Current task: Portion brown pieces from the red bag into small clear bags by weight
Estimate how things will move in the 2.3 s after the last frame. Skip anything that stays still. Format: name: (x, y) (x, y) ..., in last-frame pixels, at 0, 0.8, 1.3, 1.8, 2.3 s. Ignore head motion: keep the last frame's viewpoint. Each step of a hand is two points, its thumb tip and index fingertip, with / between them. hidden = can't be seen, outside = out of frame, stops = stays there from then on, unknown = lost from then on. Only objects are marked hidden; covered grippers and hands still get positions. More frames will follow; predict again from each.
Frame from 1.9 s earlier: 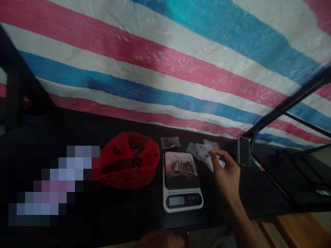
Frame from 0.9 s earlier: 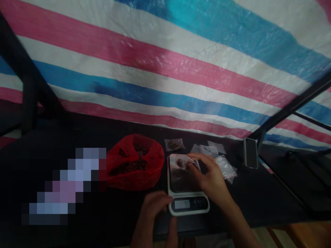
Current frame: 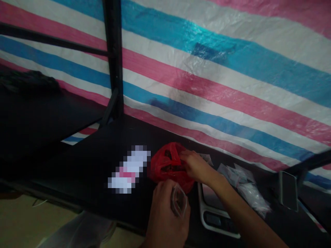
small clear zip bag of brown pieces: (178, 200) (183, 189) (183, 188) (175, 189) (202, 201)
small clear plastic scoop cup: hidden (197, 180) (194, 182) (177, 165) (177, 165)
left hand: (181, 198)/(180, 199) (189, 184)/(188, 184) (189, 183)/(188, 181) (185, 189)/(173, 175) (195, 204)/(196, 175)
right hand: (183, 166)/(172, 166) (200, 183)/(193, 175) (202, 183)/(188, 171) (186, 182)/(182, 172) (203, 211)/(200, 198)

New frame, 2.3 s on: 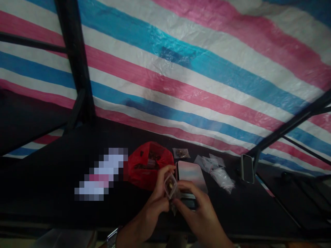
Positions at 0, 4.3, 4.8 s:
small clear zip bag of brown pieces: (171, 188) (196, 173) (196, 173)
right hand: (176, 198)/(173, 187) (216, 165)/(211, 164) (201, 167)/(198, 164)

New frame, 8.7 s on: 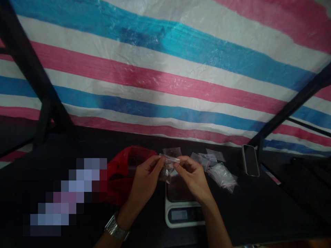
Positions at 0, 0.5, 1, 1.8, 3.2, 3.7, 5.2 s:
small clear zip bag of brown pieces: (169, 169) (173, 169) (174, 171) (176, 172) (176, 174) (179, 174) (182, 153)
left hand: (167, 158)/(168, 162) (170, 160)/(173, 161) (171, 162)/(174, 164) (174, 165)/(176, 166) (176, 168)/(180, 169) (176, 167)/(179, 170) (168, 166)/(172, 168)
right hand: (173, 162)/(174, 163) (178, 163)/(177, 163) (177, 165)/(176, 164) (178, 164)/(177, 165) (178, 166)/(177, 168) (180, 165)/(177, 164) (205, 165)/(207, 159)

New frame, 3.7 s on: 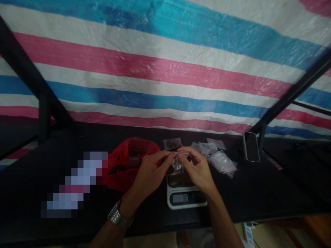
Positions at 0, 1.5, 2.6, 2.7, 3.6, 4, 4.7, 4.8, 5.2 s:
small clear zip bag of brown pieces: (178, 162) (182, 143) stops
small clear zip bag: hidden (206, 149) (184, 167) (181, 171) (149, 195) (143, 189) (120, 156) (118, 158) (111, 158)
left hand: (174, 155)/(178, 158) (166, 155)/(170, 157) (189, 173)/(193, 159) (188, 178)/(192, 159) (141, 202)/(155, 185) (129, 208)/(143, 186) (118, 154)/(119, 147) (118, 154)/(119, 150) (103, 144)/(114, 143)
right hand: (178, 154)/(176, 153) (205, 154)/(207, 148) (187, 162)/(186, 161) (186, 163)/(186, 167) (150, 162)/(147, 159) (134, 160)/(131, 157) (143, 153)/(135, 151) (141, 156)/(131, 153) (128, 164)/(117, 163)

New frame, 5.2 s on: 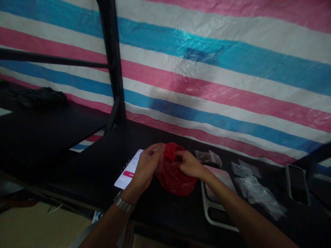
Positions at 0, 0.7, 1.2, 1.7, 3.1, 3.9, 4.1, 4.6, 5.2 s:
small clear plastic scoop cup: (177, 159) (195, 156) (195, 144) hidden (174, 166) (174, 166) (174, 166) (173, 167) (193, 161)
small clear zip bag: (158, 156) (180, 158) (176, 155) (163, 156) (159, 151) (159, 150) (159, 150) (158, 147) (174, 165)
red plastic bag of brown pieces: (176, 171) (176, 171) (176, 171) (176, 171) (175, 174) (174, 174) (174, 174) (173, 179) (185, 177)
left hand: (166, 144)/(166, 144) (186, 163)/(182, 147) (184, 157)/(179, 142) (173, 152)/(166, 143) (153, 138)/(158, 137) (155, 138)/(159, 138) (155, 137)/(160, 137) (157, 131)/(156, 129) (179, 170)/(180, 148)
right hand: (173, 165)/(164, 162) (192, 158)/(187, 149) (192, 148)/(187, 139) (181, 157)/(174, 154) (171, 173)/(164, 173) (174, 167)/(167, 161) (171, 171)/(164, 171) (176, 172)/(171, 164) (191, 166)/(186, 156)

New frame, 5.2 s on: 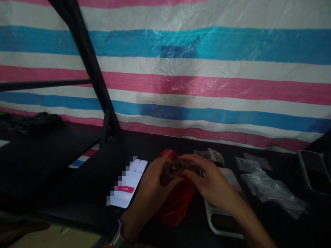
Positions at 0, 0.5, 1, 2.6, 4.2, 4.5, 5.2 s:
small clear plastic scoop cup: (185, 166) (186, 171) (180, 165) (178, 170) (182, 180) stops
small clear zip bag: (171, 171) (174, 173) (173, 173) hidden (158, 209) (155, 207) (171, 188)
left hand: (174, 176)/(171, 153) (177, 177)/(177, 153) (180, 173)/(179, 158) unknown
right hand: (182, 172)/(176, 161) (182, 177)/(173, 163) (188, 170)/(172, 157) (180, 169)/(175, 167) (190, 188)/(176, 178) (180, 190)/(168, 178) (190, 182)/(177, 173)

